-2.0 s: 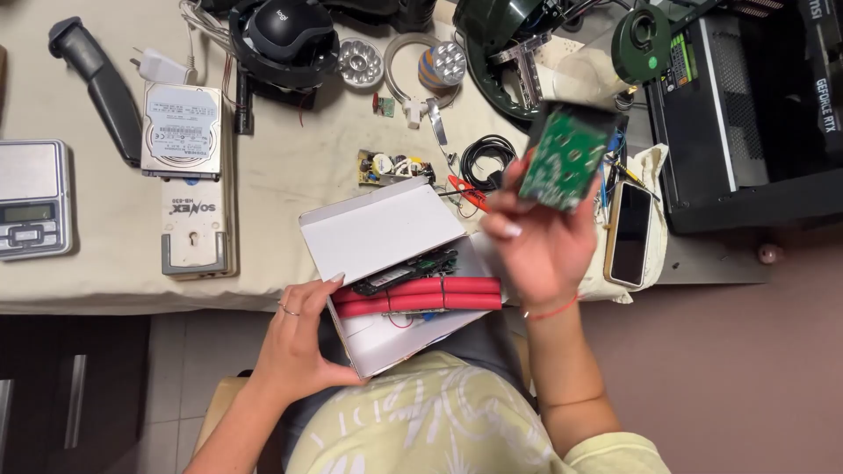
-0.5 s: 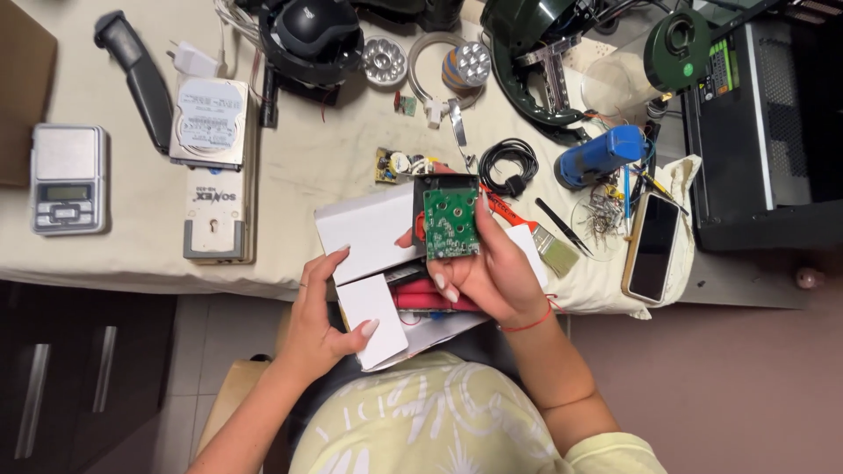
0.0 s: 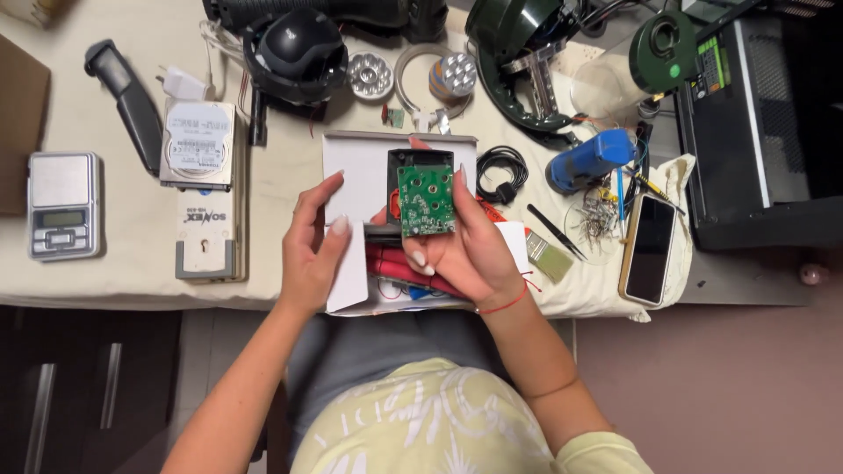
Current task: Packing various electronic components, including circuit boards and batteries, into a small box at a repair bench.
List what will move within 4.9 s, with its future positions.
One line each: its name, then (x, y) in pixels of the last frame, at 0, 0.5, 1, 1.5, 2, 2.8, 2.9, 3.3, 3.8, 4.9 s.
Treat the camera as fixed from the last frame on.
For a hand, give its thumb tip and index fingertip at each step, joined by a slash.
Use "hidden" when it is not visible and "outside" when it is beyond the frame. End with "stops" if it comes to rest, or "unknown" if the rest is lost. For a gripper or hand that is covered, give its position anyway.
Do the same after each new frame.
white cardboard box: (382, 230) (444, 234) stops
green circuit board in black casing: (421, 195) (409, 232) (416, 265) (421, 283) (438, 294) (437, 298) (438, 291) (402, 232) (390, 220) (395, 221)
orange-handled paintbrush: (527, 241) (527, 241) (527, 241) (527, 241) (527, 241) (527, 241) (527, 241) (534, 248) (601, 263) (506, 360)
left hand: (343, 219)/(338, 179) (417, 288)/(371, 182) (420, 321)/(389, 219) (416, 331)/(409, 228) (406, 351)/(426, 229) (405, 383)/(411, 251) (416, 372)/(406, 250) (424, 298)/(367, 236) (414, 280)/(366, 238) (421, 291)/(381, 251)
right hand: (465, 167)/(393, 186) (450, 199)/(384, 178) (443, 320)/(441, 215) (498, 253)/(483, 242) (495, 230)/(475, 207) (524, 259)/(528, 231) (515, 258)/(527, 232) (535, 265)/(549, 243) (602, 304)/(629, 293) (464, 352)/(481, 289)

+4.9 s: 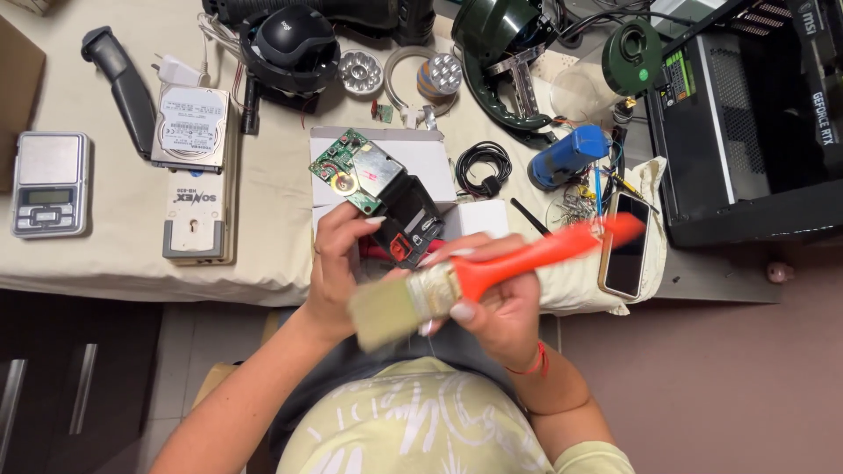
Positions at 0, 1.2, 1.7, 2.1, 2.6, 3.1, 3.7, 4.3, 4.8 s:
green circuit board in black casing: (386, 200) (369, 187) (365, 185) (366, 190) (370, 186) (378, 190) (377, 187) (396, 210) (397, 216)
orange-handled paintbrush: hidden (491, 295) (480, 304) (481, 299) (488, 299) (494, 294) (502, 284) (667, 245) (522, 223)
left hand: (409, 268)/(372, 229) (388, 250)/(360, 232) (386, 251)/(362, 232) (388, 253)/(358, 229) (379, 245)/(363, 231) (404, 261)/(367, 228) (397, 256)/(373, 222) (414, 279)/(372, 212) (402, 285)/(360, 206)
right hand: (451, 312)/(467, 259) (472, 265)/(496, 265) (466, 269)/(490, 279) (475, 268)/(490, 273) (460, 267)/(480, 276) (471, 258)/(485, 267) (459, 247)/(474, 263) (620, 220)/(623, 242) (510, 206)/(528, 224)

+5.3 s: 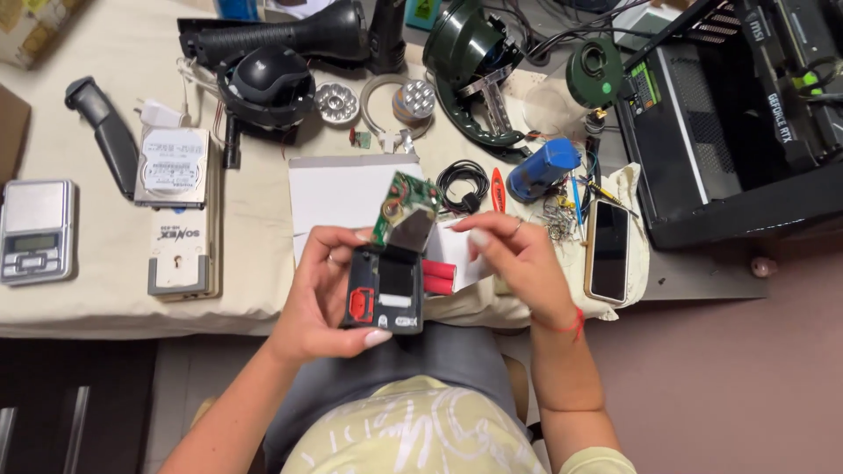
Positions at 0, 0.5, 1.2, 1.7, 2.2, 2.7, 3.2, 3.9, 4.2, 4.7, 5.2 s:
green circuit board in black casing: (391, 267) (394, 296) (396, 287) (403, 291) (404, 296) (409, 299) (412, 284) (413, 287) stops
left hand: (378, 343)/(354, 250) (394, 354)/(369, 258) (388, 339)/(369, 244) (396, 351)/(376, 253) (394, 351)/(376, 258) (394, 349)/(379, 261) (388, 297)/(384, 258) (388, 296)/(384, 273) (391, 299)/(387, 276) (390, 297)/(388, 283) (379, 308)/(382, 283)
right hand: (476, 232)/(453, 223) (448, 301)/(452, 293) (426, 323)/(424, 310) (428, 332)/(431, 322) (430, 335)/(432, 322) (435, 299)/(419, 279) (425, 286)/(422, 272) (422, 294)/(421, 278) (424, 295)/(428, 285) (424, 293)/(427, 285) (423, 307)/(431, 278)

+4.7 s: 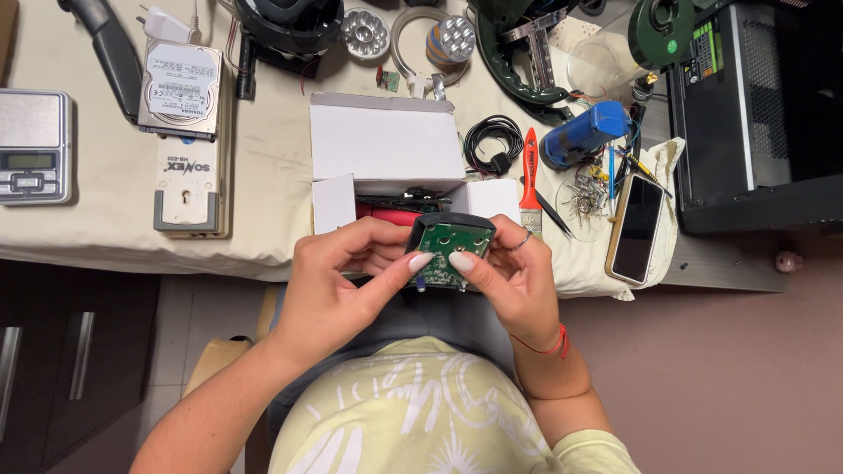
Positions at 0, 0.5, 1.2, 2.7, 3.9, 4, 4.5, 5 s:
green circuit board in black casing: (449, 250) (454, 253) (447, 251) (423, 231) (437, 283) (435, 287) (442, 289) (447, 298)
left hand: (423, 258)/(421, 242) (412, 269)/(418, 243) (421, 270)/(418, 244) (388, 240)/(395, 215) (402, 281)/(405, 271) (403, 285)/(402, 279) (395, 291)/(407, 274) (417, 302)/(412, 295)
right hand: (456, 256)/(459, 248) (454, 271)/(465, 241) (451, 260)/(462, 235) (426, 243)/(443, 211) (468, 293)/(466, 293) (467, 296)/(468, 299) (476, 295)/(477, 300) (483, 301)/(476, 308)

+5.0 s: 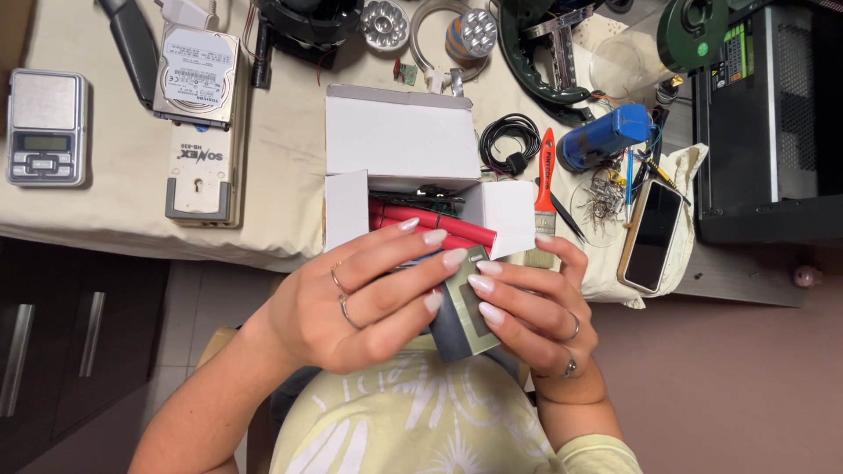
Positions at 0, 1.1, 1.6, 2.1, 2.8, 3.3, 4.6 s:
green circuit board in black casing: (461, 303) (456, 311) (487, 271) (476, 259) (473, 263) (474, 260) (363, 242)
left hand: (431, 306)/(426, 299) (437, 339)/(431, 336) (438, 275)/(437, 238) (422, 261)/(436, 233) (423, 265)/(433, 239) (419, 266)/(433, 239) (282, 237)/(296, 235)
right hand: (498, 307)/(491, 315) (494, 307)/(487, 319) (492, 287)/(518, 269) (475, 275)/(505, 260) (472, 278)/(501, 260) (471, 274)/(506, 262) (378, 248)/(372, 225)

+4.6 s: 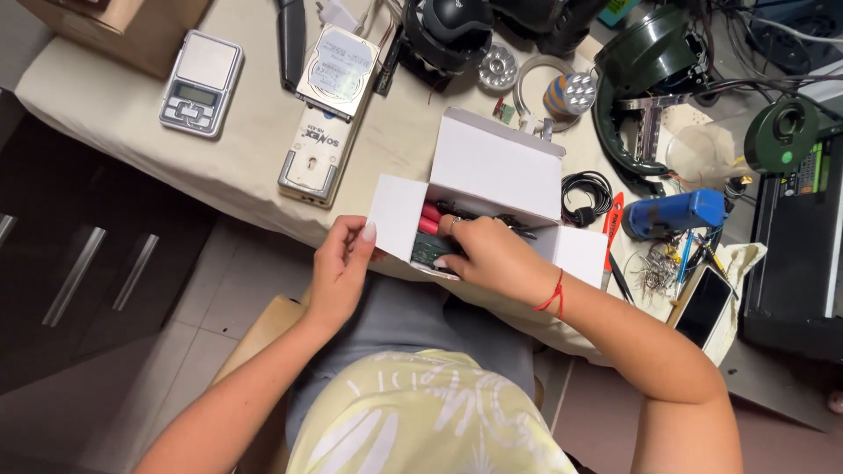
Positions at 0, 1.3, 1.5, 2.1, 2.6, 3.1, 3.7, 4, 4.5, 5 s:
laptop hard drive: (337, 70) (341, 65) (340, 46) (517, 399) (545, 277) (456, 230) (441, 229) (427, 241) (420, 259) (421, 256)
left hand: (369, 227)/(377, 229) (355, 101)/(305, 55) (357, 77)/(298, 38) (479, 423)/(495, 385) (425, 347)/(439, 337) (407, 301)/(411, 310) (402, 304)/(407, 289) (403, 301)/(404, 295) stops
right hand: (447, 261)/(444, 239) (634, 348)/(637, 341) (639, 348)/(643, 342) (543, 412)/(534, 379) (574, 305)/(580, 297) (483, 250)/(483, 237) (462, 242)/(463, 229) (431, 254)/(434, 244) (433, 274)/(417, 246) (433, 275)/(427, 233)

